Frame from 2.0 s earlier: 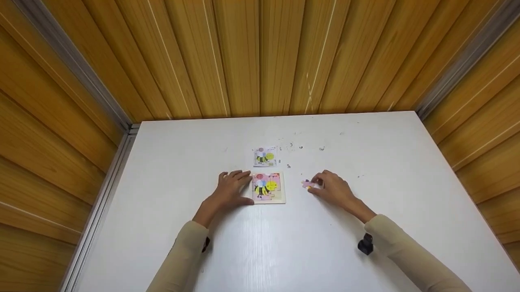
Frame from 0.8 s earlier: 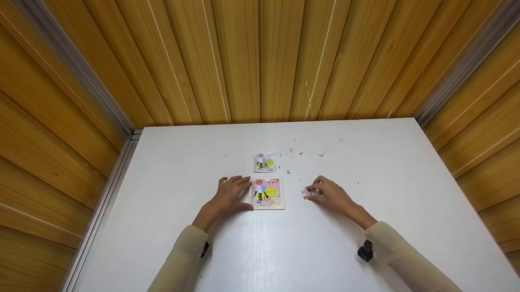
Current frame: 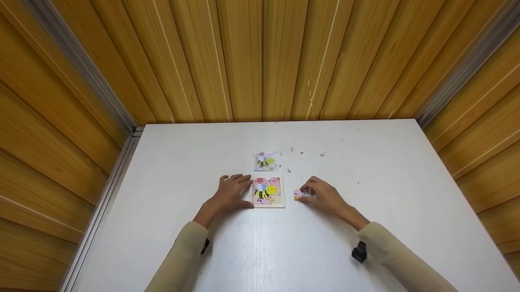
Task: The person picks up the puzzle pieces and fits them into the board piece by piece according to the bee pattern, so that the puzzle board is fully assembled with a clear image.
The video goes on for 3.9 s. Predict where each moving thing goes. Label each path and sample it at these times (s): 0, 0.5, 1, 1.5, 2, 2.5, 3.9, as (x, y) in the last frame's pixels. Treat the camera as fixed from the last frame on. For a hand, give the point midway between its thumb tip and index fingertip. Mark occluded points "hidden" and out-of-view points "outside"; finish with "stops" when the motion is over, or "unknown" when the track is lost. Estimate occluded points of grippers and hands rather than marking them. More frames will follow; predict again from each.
pink puzzle piece with orange patch: (299, 195) (286, 195) (276, 199) stops
right hand: (304, 198) (290, 199) (283, 203) (281, 201) (279, 200) (280, 201) (285, 189)

